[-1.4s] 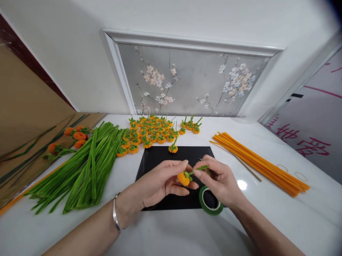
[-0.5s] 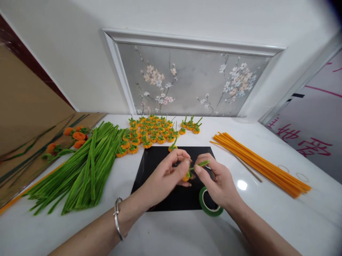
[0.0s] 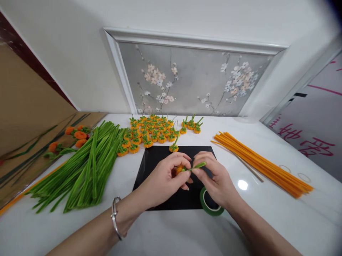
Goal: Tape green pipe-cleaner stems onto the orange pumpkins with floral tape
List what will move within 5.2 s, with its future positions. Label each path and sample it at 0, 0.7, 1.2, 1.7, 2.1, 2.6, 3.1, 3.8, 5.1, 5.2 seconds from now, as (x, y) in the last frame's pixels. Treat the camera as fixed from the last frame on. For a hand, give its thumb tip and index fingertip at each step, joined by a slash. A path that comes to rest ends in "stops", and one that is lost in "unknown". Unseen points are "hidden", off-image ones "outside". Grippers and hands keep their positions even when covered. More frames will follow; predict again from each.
orange pipe-cleaner pumpkin with green stem: (181, 171) (180, 171) (181, 179) (182, 173) (175, 173) (179, 177) (177, 189) (181, 174) (179, 174) (177, 175)
left hand: (193, 173)/(194, 175) (192, 177)/(193, 170) (191, 175)/(192, 175) (187, 175)/(190, 175) (186, 178)/(185, 183) (193, 184)/(189, 176) (184, 181)/(181, 186) (181, 172)/(188, 179) (182, 172)/(187, 178) (181, 171)/(185, 178)
right hand: (195, 168)/(195, 173) (195, 170)/(193, 173) (197, 169)/(193, 174) (196, 170)/(194, 175) (193, 173)/(187, 177) (197, 172)/(190, 178) (194, 173)/(184, 177) (194, 172)/(192, 179) (194, 171)/(188, 177) (194, 172)/(187, 176)

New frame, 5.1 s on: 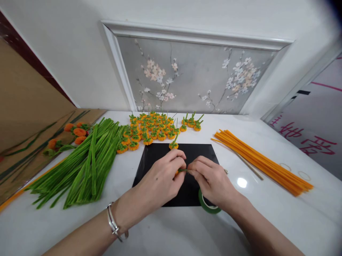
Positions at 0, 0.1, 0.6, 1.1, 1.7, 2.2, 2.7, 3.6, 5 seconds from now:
orange pipe-cleaner pumpkin with green stem: (178, 171) (176, 172) (171, 183) (182, 168) hidden hidden hidden (172, 179) (177, 179)
left hand: (181, 170)/(186, 175) (180, 168)/(184, 176) (185, 179)/(183, 182) (180, 168)/(186, 171) (177, 169)/(180, 177) (182, 171)/(181, 177) (179, 173)/(178, 181) (188, 170)/(184, 164) (191, 170)/(188, 165)
right hand: (193, 169)/(187, 175) (193, 169)/(186, 174) (191, 173)/(183, 174) (192, 168)/(186, 172) (192, 169)/(186, 172) (191, 170)/(187, 174) (191, 170)/(186, 174) (191, 169)/(183, 160) (193, 164)/(188, 166)

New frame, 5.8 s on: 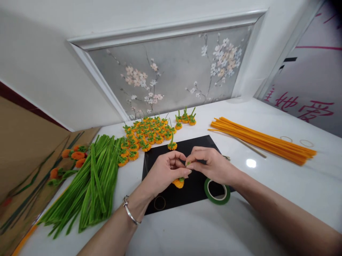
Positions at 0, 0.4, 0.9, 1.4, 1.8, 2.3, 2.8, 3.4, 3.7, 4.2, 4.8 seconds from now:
orange pipe-cleaner pumpkin with green stem: (178, 183) (179, 183) (180, 180) (181, 182) (179, 184) (180, 183) (179, 182) (176, 185) (179, 183) (180, 185) (180, 193)
right hand: (190, 165)/(188, 170) (190, 164)/(187, 168) (191, 162)/(189, 166) (191, 162)/(188, 168) (191, 163)/(189, 169) (190, 164)/(189, 171) (191, 163)/(189, 170) (191, 163)/(189, 168) (193, 161)/(192, 167) (191, 164)/(193, 173) (190, 167)/(196, 177)

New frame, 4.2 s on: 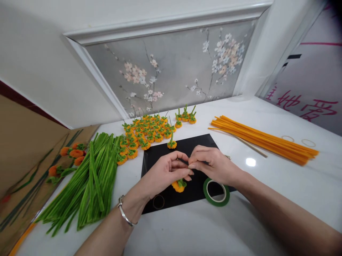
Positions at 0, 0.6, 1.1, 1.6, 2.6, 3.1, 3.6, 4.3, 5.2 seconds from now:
orange pipe-cleaner pumpkin with green stem: (179, 185) (179, 193) (178, 191) (180, 187) (173, 187) (175, 188) (169, 182) (179, 174) hidden
roll of green floral tape: (216, 191) (216, 191) (216, 191) (215, 197) (211, 200) stops
small metal thread snips: hidden (224, 157) (217, 154) (214, 152) (185, 185) (194, 166) (204, 155) (195, 154) (195, 154)
left hand: (193, 171)/(190, 163) (193, 173)/(190, 168) (191, 173)/(187, 162) (184, 167)/(182, 166) (181, 165)/(178, 165) (182, 167)/(178, 164) (182, 165)/(179, 154) (190, 178)/(192, 168) (185, 172)/(187, 176)
right hand: (190, 164)/(192, 172) (189, 167)/(195, 177) (196, 154)/(192, 157) (217, 154)/(217, 154) (184, 172)/(182, 184) (193, 157)/(189, 169) (208, 155)/(204, 152) (192, 168)/(194, 175) (194, 169)/(196, 177)

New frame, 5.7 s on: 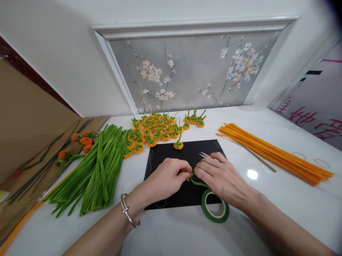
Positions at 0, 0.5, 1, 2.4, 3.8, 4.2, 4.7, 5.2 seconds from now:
orange pipe-cleaner pumpkin with green stem: hidden hidden hidden (184, 189) (184, 187) (189, 190) (185, 173) (186, 176)
left hand: (186, 174)/(190, 182) (191, 172)/(193, 177) (191, 172)/(193, 183) (199, 170)/(200, 187) (200, 171)/(198, 185) (203, 173)/(203, 187) (201, 166)/(201, 180) (200, 168)/(199, 182)
right hand: (200, 171)/(196, 176) (203, 168)/(201, 177) (203, 169)/(197, 174) (202, 167)/(199, 173) (208, 160)/(200, 159) (201, 162)/(199, 169) (208, 155)/(206, 167) (208, 162)/(204, 168)

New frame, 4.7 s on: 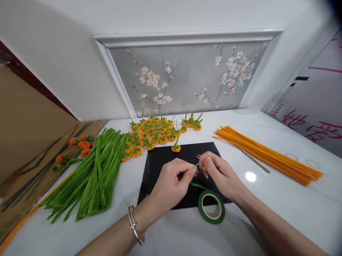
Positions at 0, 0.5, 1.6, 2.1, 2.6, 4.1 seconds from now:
orange pipe-cleaner pumpkin with green stem: (182, 176) (183, 178) (185, 191) (184, 188) hidden (138, 157)
left hand: (197, 168)/(198, 182) (196, 170)/(195, 184) (201, 174)/(200, 190) (198, 171)/(198, 185) (192, 170)/(194, 174) (180, 176)/(183, 162)
right hand: (204, 158)/(203, 170) (204, 164)/(200, 170) (202, 166)/(202, 172) (208, 162)/(200, 166) (200, 167)/(206, 178) (140, 148)/(142, 152)

